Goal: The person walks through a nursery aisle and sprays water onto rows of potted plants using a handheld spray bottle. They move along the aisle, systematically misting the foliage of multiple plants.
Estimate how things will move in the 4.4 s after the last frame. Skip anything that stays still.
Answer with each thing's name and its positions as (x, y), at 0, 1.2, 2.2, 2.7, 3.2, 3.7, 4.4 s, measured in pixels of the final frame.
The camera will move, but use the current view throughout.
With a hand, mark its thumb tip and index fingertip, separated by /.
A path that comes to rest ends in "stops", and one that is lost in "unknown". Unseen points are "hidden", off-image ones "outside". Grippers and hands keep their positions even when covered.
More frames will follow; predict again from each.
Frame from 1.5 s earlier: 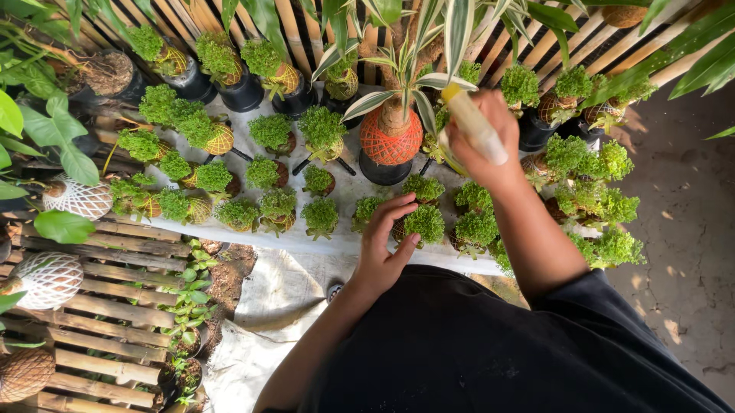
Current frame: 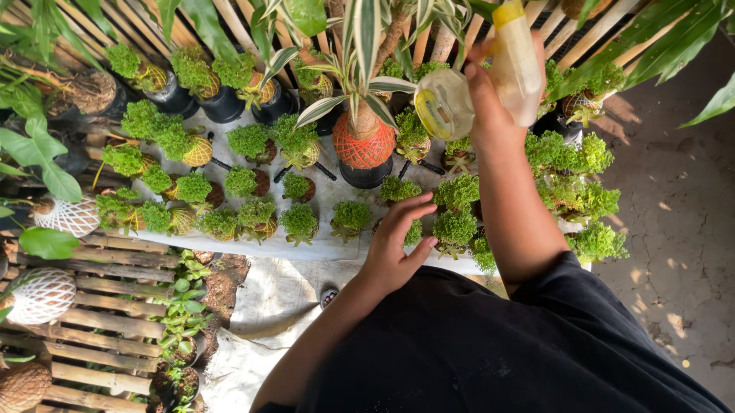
clear spray bottle with yellow nozzle: (482, 87) (483, 126) (427, 96) (386, 137) (321, 110) (290, 167) (316, 177)
left hand: (436, 238)/(434, 205) (436, 241)/(437, 209) (425, 243)/(421, 211) (391, 238)/(372, 205) (332, 255)/(308, 222) (251, 283)/(226, 253) (251, 317)/(243, 287)
right hand: (470, 71)/(492, 47) (473, 112)/(484, 99) (412, 93)/(418, 70) (372, 130)/(378, 108) (306, 91)/(313, 61) (280, 147)/(283, 133) (309, 150)/(316, 137)

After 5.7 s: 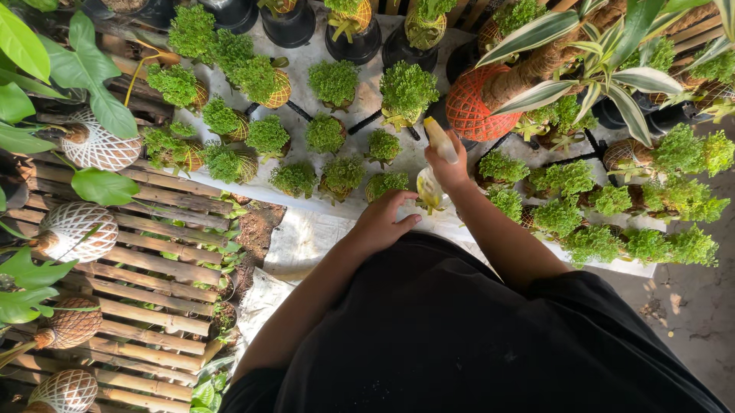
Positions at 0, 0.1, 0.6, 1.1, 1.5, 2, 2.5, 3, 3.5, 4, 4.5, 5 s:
clear spray bottle with yellow nozzle: (435, 165) (432, 167) (411, 180) (409, 189) (398, 224) (398, 257) (365, 251) (326, 246) (304, 236) (275, 231) (282, 219) (267, 226)
left hand: (419, 219)/(416, 197) (418, 215)/(413, 191) (404, 209)/(397, 170) (395, 228)/(389, 191) (387, 247)/(384, 213) (376, 267)/(378, 243) (359, 265)/(352, 233) (333, 263)/(319, 231) (317, 259)/(296, 229) (295, 259)/(271, 233) (287, 266)/(263, 244) (288, 249)/(249, 224)
right hand: (426, 150)/(432, 140) (423, 153)/(429, 141) (407, 164)/(414, 158) (405, 175)/(413, 168) (393, 214)/(401, 203) (391, 249)/(397, 239) (357, 244)/(363, 238) (320, 245)/(321, 234) (299, 232)/(302, 220) (267, 224)/(265, 213) (270, 214)/(272, 205) (255, 230)/(257, 209)

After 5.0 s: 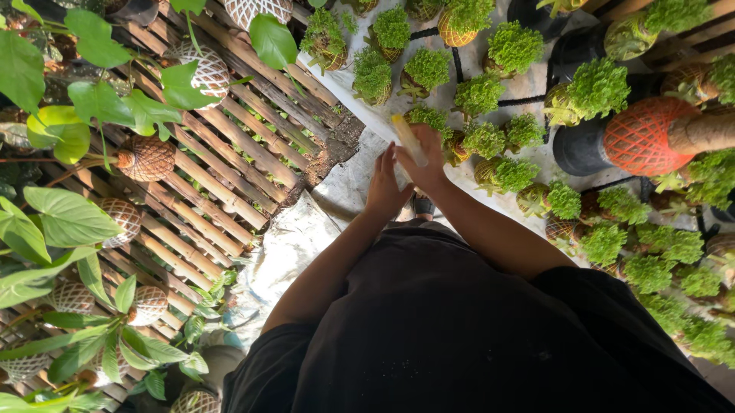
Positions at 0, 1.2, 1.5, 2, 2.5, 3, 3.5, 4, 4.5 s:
clear spray bottle with yellow nozzle: (407, 154) (350, 111) (342, 110) (349, 71) (351, 54) (370, 32) (386, 9) outside outside
left hand: (412, 185)/(389, 145) (355, 82)/(344, 86) (349, 90)/(339, 91) (361, 54)/(350, 42) (364, 30)/(355, 26) (385, 9)/(372, 5) outside outside outside
right hand: (394, 152)/(406, 134) (373, 162)/(371, 123) (366, 161)/(363, 133) (363, 133)/(367, 103) (365, 119)/(373, 88) (356, 101)/(381, 52) (365, 87)/(391, 46) (379, 53)/(413, 3) (390, 30)/outside

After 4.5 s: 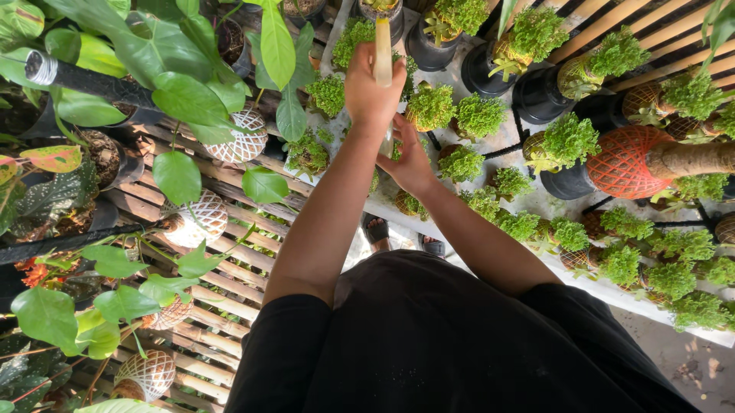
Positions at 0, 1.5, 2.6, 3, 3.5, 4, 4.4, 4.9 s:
clear spray bottle with yellow nozzle: (384, 89) (382, 168) (408, 170) (408, 182) (366, 192) (364, 213) (365, 242) (391, 237)
left hand: (400, 60)/(383, 55) (393, 156)/(382, 146) (423, 166)/(412, 151) (419, 180)/(411, 164) (374, 185)/(365, 173) (371, 206)/(363, 198) (372, 230)/(365, 227) (401, 222)/(391, 217)
right hand: (370, 157)/(390, 111) (363, 216)/(377, 177) (380, 212)/(395, 185) (379, 217)/(390, 192) (367, 236)/(371, 208) (370, 246)/(370, 226) (380, 264)/(379, 254) (414, 278)/(412, 260)

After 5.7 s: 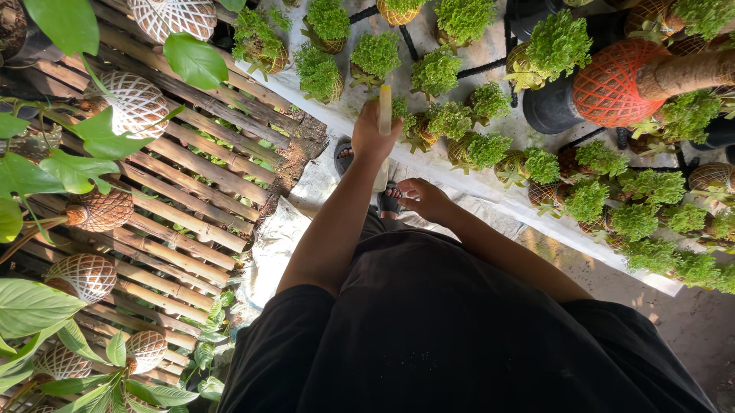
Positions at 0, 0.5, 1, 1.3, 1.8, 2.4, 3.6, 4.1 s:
clear spray bottle with yellow nozzle: (382, 135) (398, 171) (428, 183) (420, 178) (426, 180) (449, 158) (453, 190) (448, 194)
left hand: (399, 120)/(384, 109) (419, 171)/(390, 145) (418, 195)/(391, 160) (404, 206)/(397, 189) (401, 205)/(397, 193) (400, 208)/(394, 195) (397, 207)/(393, 194) (406, 209)/(401, 196)
right hand: (400, 202)/(401, 186) (391, 193)/(406, 145) (415, 167)/(417, 158) (412, 177)/(412, 160) (415, 178)/(415, 162) (441, 147)/(446, 135) (443, 179)/(450, 166) (438, 186)/(444, 171)

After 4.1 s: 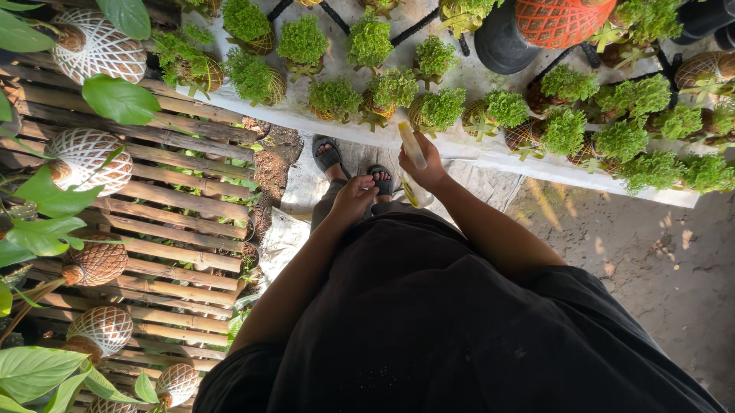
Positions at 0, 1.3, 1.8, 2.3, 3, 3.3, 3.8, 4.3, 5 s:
clear spray bottle with yellow nozzle: (413, 164) (449, 176) (455, 181) (449, 165) (450, 145) (435, 148) (286, 143) (192, 118) (135, 112)
left hand: (377, 189)/(371, 177) (385, 188)/(380, 176) (389, 186)/(385, 174) (385, 187)/(380, 176) (373, 189)/(368, 178) (367, 194)/(361, 183) (334, 211)/(332, 204) (285, 205)/(286, 198) (90, 154)/(52, 144)
right hand: (401, 158)/(404, 142) (439, 169)/(442, 156) (446, 172)/(452, 164) (441, 155)/(448, 140) (446, 132)/(454, 120) (427, 132)/(431, 115) (263, 138)/(256, 127) (169, 110)/(153, 93) (122, 113)/(95, 98)

